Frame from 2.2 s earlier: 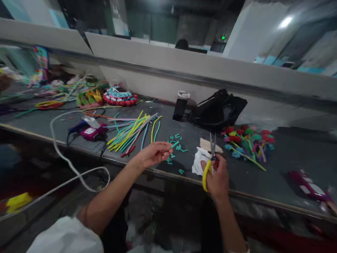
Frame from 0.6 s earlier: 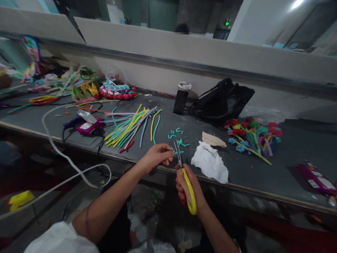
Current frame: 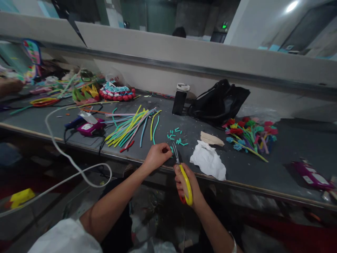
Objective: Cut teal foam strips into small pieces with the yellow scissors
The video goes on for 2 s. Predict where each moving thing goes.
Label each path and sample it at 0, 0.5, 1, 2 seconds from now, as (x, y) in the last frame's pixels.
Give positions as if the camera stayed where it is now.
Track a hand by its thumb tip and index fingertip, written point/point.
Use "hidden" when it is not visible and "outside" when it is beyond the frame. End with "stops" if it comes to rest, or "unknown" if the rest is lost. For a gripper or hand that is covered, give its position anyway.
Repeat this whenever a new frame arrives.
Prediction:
scissors with yellow and red handles: (180, 167) (203, 158) (205, 159) (209, 161)
pile of cut teal pieces: (176, 138) (178, 140) (181, 142) (186, 148)
left hand: (170, 152)/(170, 154) (186, 160)/(175, 136) (194, 138)/(185, 131) (184, 170)/(188, 143)
right hand: (175, 164)/(176, 169) (207, 155)/(197, 154) (213, 152)/(199, 153) (216, 153)/(204, 156)

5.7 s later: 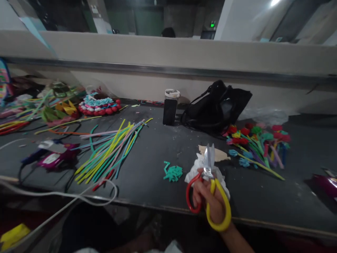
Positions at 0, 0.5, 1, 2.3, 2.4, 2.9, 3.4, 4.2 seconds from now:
scissors with yellow and red handles: (208, 179) (208, 181) (203, 179) (183, 183) (183, 184) (171, 199) (176, 202) (177, 202)
right hand: (199, 183)/(200, 173) (201, 184)/(200, 174) (199, 180)/(196, 172) (170, 187)/(175, 175) (169, 189)/(175, 176) (161, 217)/(171, 189) (169, 219)/(175, 190) (173, 214)/(177, 191)

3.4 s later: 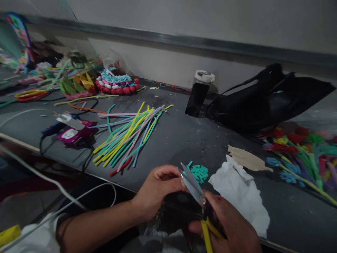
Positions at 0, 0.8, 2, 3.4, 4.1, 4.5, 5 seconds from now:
scissors with yellow and red handles: (204, 207) (205, 209) (202, 204) (221, 205) (220, 206) (218, 208) (203, 208)
small teal piece: (182, 176) (184, 176) (179, 174) (201, 204) (197, 202) (197, 201) (181, 176)
left hand: (190, 183)/(186, 181) (190, 183)/(186, 183) (187, 180)/(185, 178) (203, 212)/(204, 213) (200, 207)/(200, 209) (202, 208)/(195, 205) (185, 183)/(182, 184)
right hand: (194, 224)/(203, 193) (200, 221)/(205, 195) (195, 219)/(202, 191) (203, 207)/(205, 187) (203, 206)/(206, 185) (203, 207)/(205, 188) (197, 218)/(201, 197)

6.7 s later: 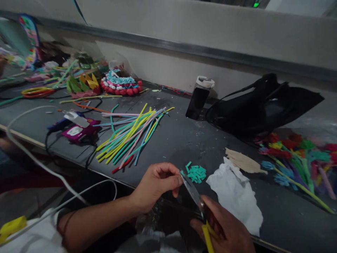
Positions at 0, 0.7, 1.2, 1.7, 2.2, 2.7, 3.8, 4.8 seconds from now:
scissors with yellow and red handles: (203, 209) (210, 206) (217, 201) (222, 207) (207, 208) (204, 208) (205, 211) (219, 204)
small teal piece: (183, 174) (187, 184) (196, 204) (195, 200) (186, 183) (181, 175) (182, 177) (195, 204)
left hand: (185, 180)/(180, 182) (190, 188)/(186, 187) (197, 210)/(199, 209) (199, 208)/(195, 205) (188, 187)/(184, 188) (183, 182)/(180, 181) (185, 184)/(179, 184) (197, 209)/(196, 208)
right hand: (195, 220)/(199, 199) (197, 211)/(198, 195) (200, 205)/(200, 188) (202, 206)/(208, 189) (198, 209)/(203, 194) (198, 214)/(202, 196) (200, 217)/(201, 200) (200, 208)/(205, 190)

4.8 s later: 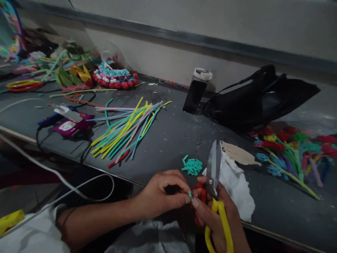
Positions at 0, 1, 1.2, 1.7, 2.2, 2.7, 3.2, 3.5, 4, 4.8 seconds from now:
scissors with yellow and red handles: (214, 194) (202, 204) (203, 204) (202, 203) (200, 205) (197, 199) (215, 186) (218, 189) (222, 185) (225, 184)
small teal piece: (191, 195) (178, 173) (178, 172) (177, 172) (176, 170) (175, 167) (170, 151) (173, 145) stops
left hand: (192, 199)/(191, 199) (182, 182)/(178, 180) (182, 181)/(178, 181) (181, 181)/(178, 181) (180, 179)/(176, 180) (176, 174)/(172, 172) (171, 153)/(169, 154) (163, 147)/(165, 147) (169, 145)/(174, 141) (187, 155)/(187, 155)
right hand: (195, 198)/(201, 181) (199, 207)/(199, 193) (201, 206)/(200, 192) (199, 208)/(199, 193) (209, 210)/(197, 189) (206, 203)/(194, 187) (206, 184)/(203, 181) (208, 187)/(206, 181) (212, 182)/(208, 175) (214, 179)/(209, 173)

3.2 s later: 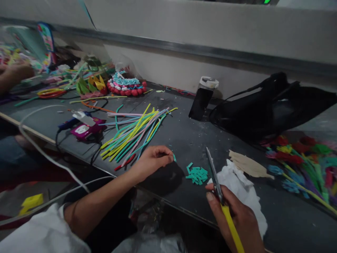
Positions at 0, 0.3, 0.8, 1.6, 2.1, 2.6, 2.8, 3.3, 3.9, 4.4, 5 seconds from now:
scissors with yellow and red handles: (221, 198) (225, 202) (229, 197) (232, 197) (222, 198) (228, 207) (227, 210) (210, 209) (202, 204) (203, 206) (203, 207)
small teal piece: hidden hidden hidden (190, 167) (193, 162) (201, 194) (202, 199) (193, 180) (183, 168) (184, 170) (185, 172)
left hand: (175, 159)/(173, 160) (168, 152)/(170, 153) (174, 151)/(179, 148) (192, 162)/(192, 162) (190, 164)/(189, 165) (200, 198)/(196, 196) (204, 203)/(198, 202) (195, 188)/(191, 185) (189, 177)/(183, 174) (191, 178)/(183, 176) (188, 178)/(182, 176)
right hand: (212, 195)/(208, 191) (214, 199)/(211, 192) (218, 194)/(214, 185) (220, 191)/(215, 183) (211, 195)/(211, 184) (211, 197)/(218, 182) (211, 198)/(215, 186) (205, 202)/(208, 187) (199, 206)/(199, 191) stops

